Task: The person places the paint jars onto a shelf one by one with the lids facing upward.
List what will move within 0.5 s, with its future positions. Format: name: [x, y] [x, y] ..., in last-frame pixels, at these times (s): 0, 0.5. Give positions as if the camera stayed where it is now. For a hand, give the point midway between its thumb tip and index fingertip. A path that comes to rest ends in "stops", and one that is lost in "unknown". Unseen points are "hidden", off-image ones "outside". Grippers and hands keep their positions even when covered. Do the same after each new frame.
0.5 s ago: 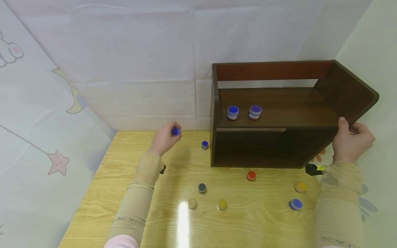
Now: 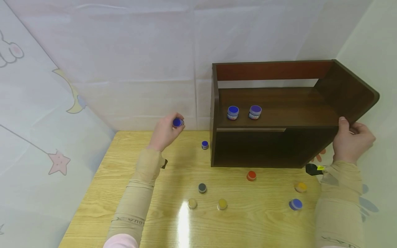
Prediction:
blue paint jar: [178, 123] [177, 114]
left hand: [187, 123] [185, 113]

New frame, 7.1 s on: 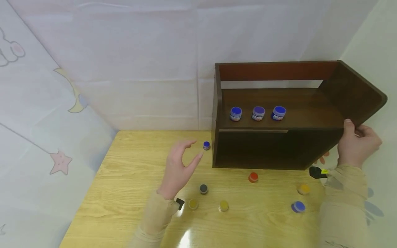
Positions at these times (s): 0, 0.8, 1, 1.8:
left hand: [203, 148] [192, 161] [198, 158] [210, 142]

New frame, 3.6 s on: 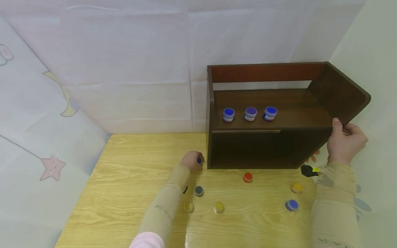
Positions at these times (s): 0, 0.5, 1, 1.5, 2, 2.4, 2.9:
blue paint jar: [200, 161] [199, 164] [199, 169] [200, 164] [202, 163] [205, 165] [215, 167]
left hand: [205, 165] [205, 167] [205, 171] [207, 166] [209, 165] [213, 168] [223, 172]

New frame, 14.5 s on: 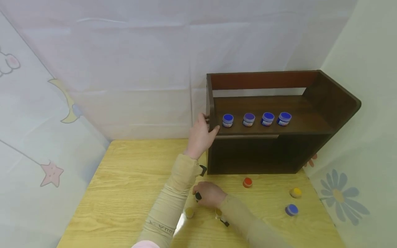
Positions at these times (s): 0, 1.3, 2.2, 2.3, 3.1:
black paint jar: [198, 196] [203, 182] [215, 170] [215, 169] [225, 160]
right hand: [201, 200] [205, 186] [213, 172] [215, 170] [226, 161]

